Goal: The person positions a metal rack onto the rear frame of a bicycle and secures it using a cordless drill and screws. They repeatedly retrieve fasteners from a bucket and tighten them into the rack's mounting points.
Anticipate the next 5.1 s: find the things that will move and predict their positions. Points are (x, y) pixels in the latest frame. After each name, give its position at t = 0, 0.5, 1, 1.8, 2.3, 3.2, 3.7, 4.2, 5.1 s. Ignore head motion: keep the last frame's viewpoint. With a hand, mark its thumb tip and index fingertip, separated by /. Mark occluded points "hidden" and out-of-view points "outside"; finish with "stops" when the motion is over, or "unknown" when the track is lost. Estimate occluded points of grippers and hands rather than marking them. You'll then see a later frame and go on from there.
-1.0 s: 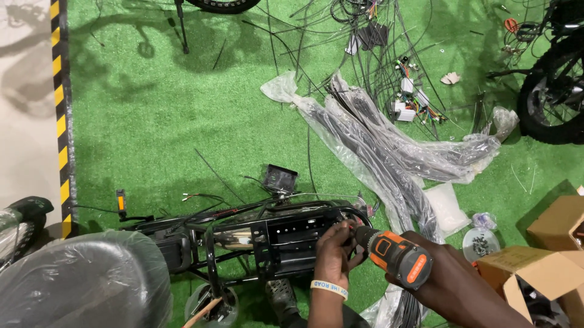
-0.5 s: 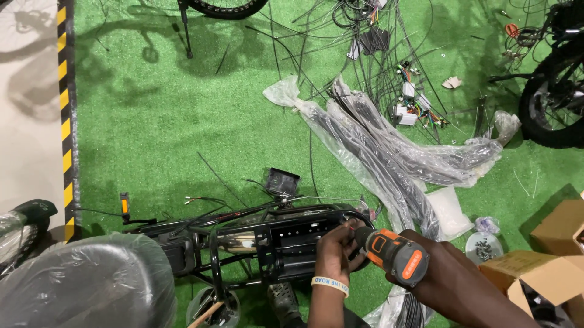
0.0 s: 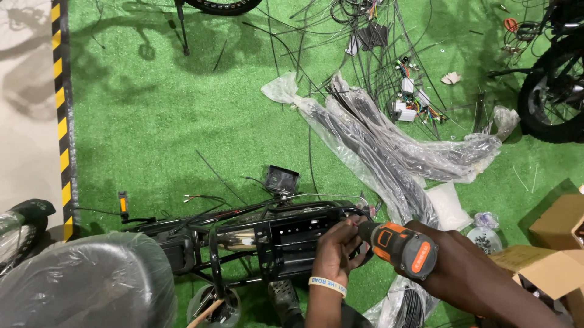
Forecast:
orange and black cordless drill: (401, 249) (404, 251) (399, 247) (378, 227) (378, 226) (388, 233) (388, 251) outside outside
left hand: (356, 228)/(358, 217) (358, 226)/(360, 218) (356, 225)/(358, 217) (346, 217)/(342, 211) (342, 223)/(338, 210) (336, 210)/(338, 209) (342, 213)/(343, 223) (338, 270)/(334, 264) outside
right hand: (409, 266)/(401, 250) (414, 267)/(407, 254) (419, 262)/(405, 248) (401, 258)/(377, 229) (411, 256)/(366, 221) (380, 273)/(369, 248) (373, 285)/(366, 265) outside outside

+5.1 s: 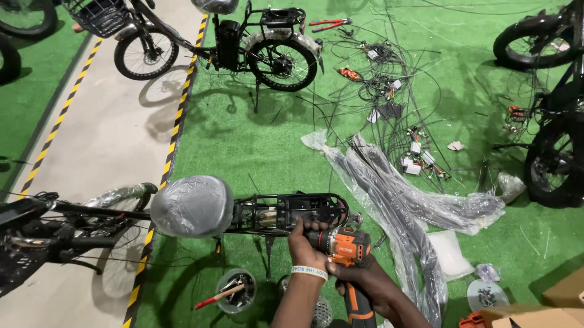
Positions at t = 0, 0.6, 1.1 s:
orange and black cordless drill: (348, 252) (340, 266) (277, 320)
left hand: (300, 218)/(306, 227) (278, 233)/(295, 247) (229, 279)/(238, 291)
right hand: (327, 270)/(330, 256) (321, 293)/(319, 278) outside

